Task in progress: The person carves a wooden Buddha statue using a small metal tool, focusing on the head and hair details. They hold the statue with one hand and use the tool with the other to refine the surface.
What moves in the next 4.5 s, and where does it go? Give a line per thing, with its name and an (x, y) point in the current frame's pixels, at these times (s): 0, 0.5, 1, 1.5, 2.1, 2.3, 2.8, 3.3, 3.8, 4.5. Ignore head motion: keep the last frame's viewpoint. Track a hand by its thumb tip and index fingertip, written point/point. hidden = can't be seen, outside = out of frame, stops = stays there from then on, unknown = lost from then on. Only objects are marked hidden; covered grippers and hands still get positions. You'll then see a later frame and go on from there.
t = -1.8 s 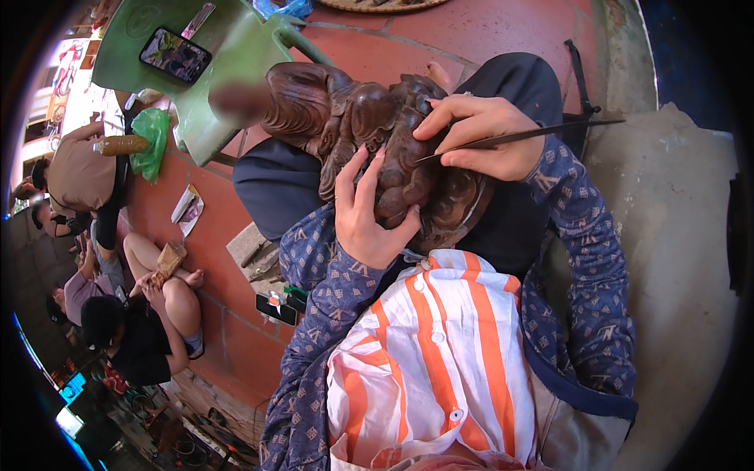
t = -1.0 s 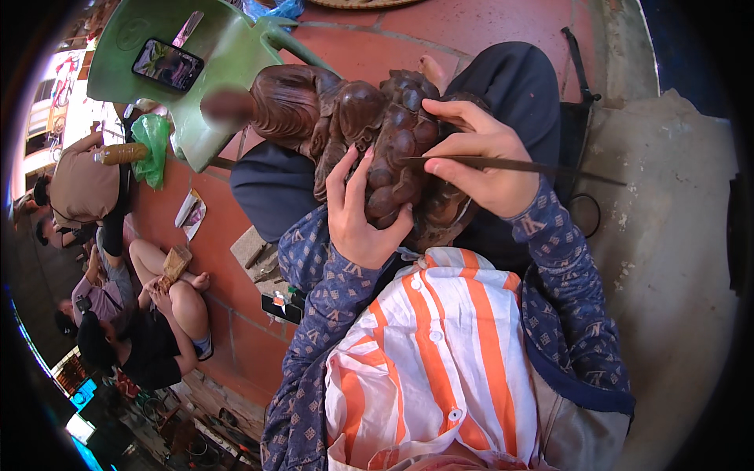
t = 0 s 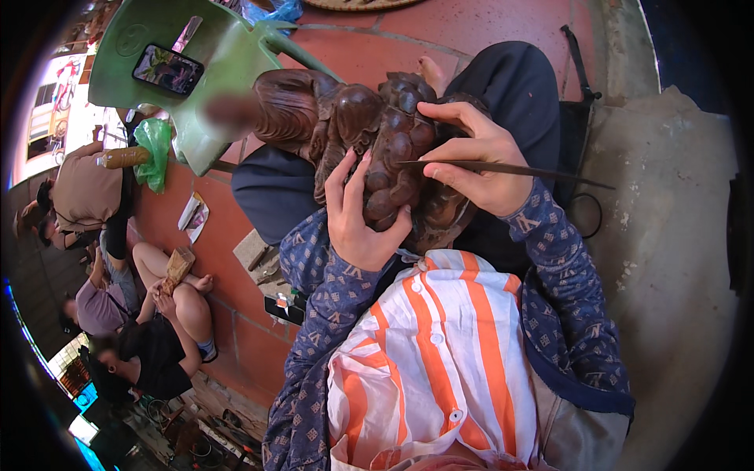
dark wooden Buddha statue: (366, 135) (366, 135) (366, 136) (365, 135) (367, 134) (366, 136) (379, 137) (380, 135) (384, 136) (388, 137)
long flat metal chisel: (507, 168) (509, 147) (504, 132) (504, 101) (507, 118) (541, 137) (531, 156) (507, 161) (505, 145) (504, 159)
right hand: (434, 174)/(426, 158) (443, 171)/(435, 154) (433, 166)/(425, 156) (434, 159)/(433, 153) (444, 153)/(439, 148) (476, 133)/(485, 131) (489, 152)/(484, 142) (462, 168)/(457, 158) (449, 165)/(442, 152) (457, 168)/(452, 152)

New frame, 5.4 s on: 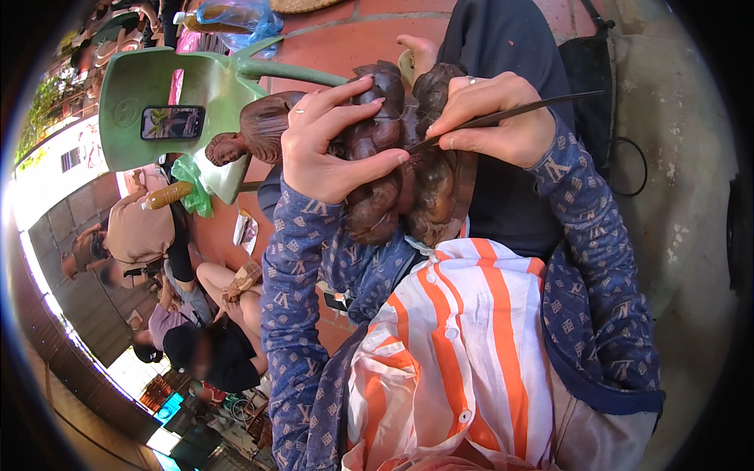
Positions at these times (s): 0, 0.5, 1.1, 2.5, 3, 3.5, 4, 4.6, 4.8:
long flat metal chisel: (503, 114) (486, 124) (506, 112) (498, 130) (484, 138) (498, 124) (484, 140) (491, 126) (487, 135)
left hand: (387, 154)/(375, 101) (363, 164)/(366, 106) (391, 149)/(378, 99) (382, 152)/(353, 92) (370, 171)/(338, 96) (376, 146)/(342, 85) (370, 171)/(335, 92) (316, 133)/(305, 87) (338, 152)/(310, 93)
right hand: (445, 145)/(434, 129) (434, 152)/(424, 138) (449, 139)/(438, 127) (449, 150)/(449, 137) (436, 157)/(440, 148) (447, 142)/(449, 134) (429, 160)/(434, 149) (454, 139)/(458, 130) (443, 153)/(446, 144)

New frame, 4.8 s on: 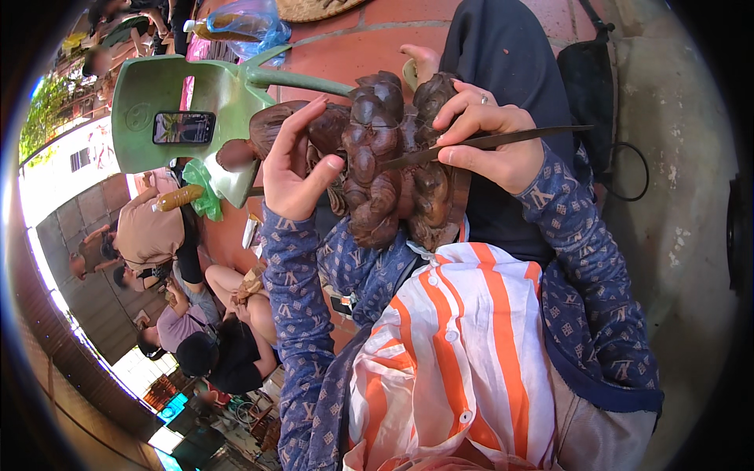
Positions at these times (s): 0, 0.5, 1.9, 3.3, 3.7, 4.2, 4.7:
long flat metal chisel: (485, 141) (480, 121) (475, 115) (472, 118) (477, 127) (490, 137) (480, 143)
left hand: (342, 159)/(316, 102) (368, 175)/(329, 99) (375, 169)/(335, 110) unknown
right hand: (442, 159)/(445, 151) (427, 156)/(426, 145) (432, 147)/(430, 139) (428, 153)/(427, 142) (439, 151)/(439, 142) (452, 153)/(454, 145) (434, 163)/(439, 156)

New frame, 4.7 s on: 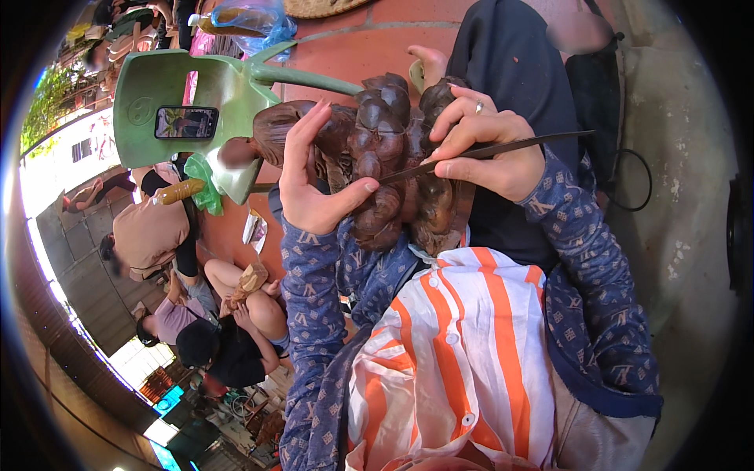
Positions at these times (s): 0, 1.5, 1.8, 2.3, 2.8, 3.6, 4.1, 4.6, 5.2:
dark wooden Buddha statue: (363, 151) (350, 156) (358, 156) (362, 149) (379, 126) (341, 172) (347, 176) (348, 171) (355, 163)
long flat metal chisel: (487, 151) (502, 143) (521, 88) (512, 66) (533, 41) (479, 105) (477, 102) (470, 108) (487, 99)
left hand: (376, 180)/(324, 108) (395, 160)/(307, 105) (319, 204)/(302, 177) (426, 212)/(373, 169) (438, 206)/(376, 157) (397, 230)/(337, 189) (401, 220)/(340, 181) (407, 223)/(353, 184) (414, 226)/(361, 188)
right hand: (440, 169)/(445, 163) (468, 149)/(469, 143) (518, 79)/(506, 70) (488, 43)/(474, 35) (502, 20)/(490, 15) (424, 78)/(415, 67) (424, 80)/(413, 73) (430, 89)/(421, 82) (462, 85)/(444, 75)

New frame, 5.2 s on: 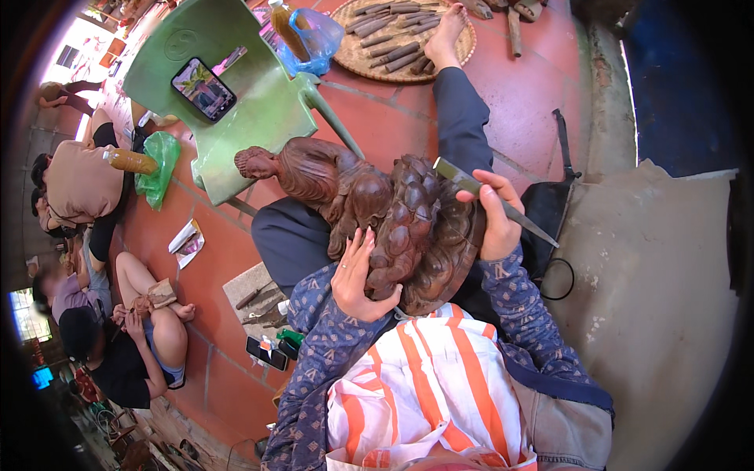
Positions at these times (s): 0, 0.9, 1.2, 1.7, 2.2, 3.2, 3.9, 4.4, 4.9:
long flat metal chisel: (497, 201) (513, 215) (508, 200) (506, 229) (450, 228) (296, 228) (302, 246) (300, 243) (305, 235)
left hand: (396, 284)/(372, 237) (405, 276)/(384, 226) (406, 277)/(386, 231) (410, 283)/(386, 239) (492, 249)/(493, 234) (329, 237)/(316, 220) (350, 251)/(332, 235) (347, 250)/(325, 235) (346, 244)/(326, 231)
right hand: (486, 187)/(474, 175) (456, 218)/(455, 212) (457, 206)/(453, 197) (446, 239)/(455, 217) (438, 248)/(434, 235) (382, 229)/(380, 226) (383, 237)/(379, 231) stops

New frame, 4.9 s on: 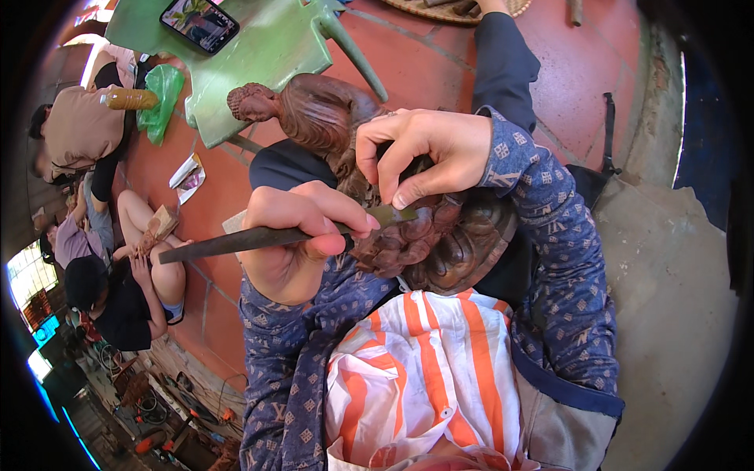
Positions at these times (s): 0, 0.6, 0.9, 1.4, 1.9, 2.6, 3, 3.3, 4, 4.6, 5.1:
long flat metal chisel: (290, 234) (290, 230) (286, 246) (285, 241) (284, 227) (285, 249) (294, 261) (289, 275) (297, 278) (299, 141) (344, 101)
left hand: (344, 257)/(320, 223) (345, 253)/(321, 214) (346, 265)/(319, 233) (338, 271)/(311, 232) (332, 240)/(304, 216) (333, 275)/(308, 238) (335, 281)/(319, 257) (336, 297)/(317, 268) (337, 303)/(316, 278) (296, 127)/(311, 105) (353, 103)/(357, 80)
right hand: (399, 218)/(393, 205) (399, 214)/(393, 205) (390, 222)/(384, 211) (394, 221)/(389, 209) (393, 220)/(387, 207) (398, 217)/(391, 210) (396, 220)/(392, 211) (394, 222)/(390, 214) (396, 229)/(393, 219) (411, 196)/(416, 178) (409, 195)/(419, 174)

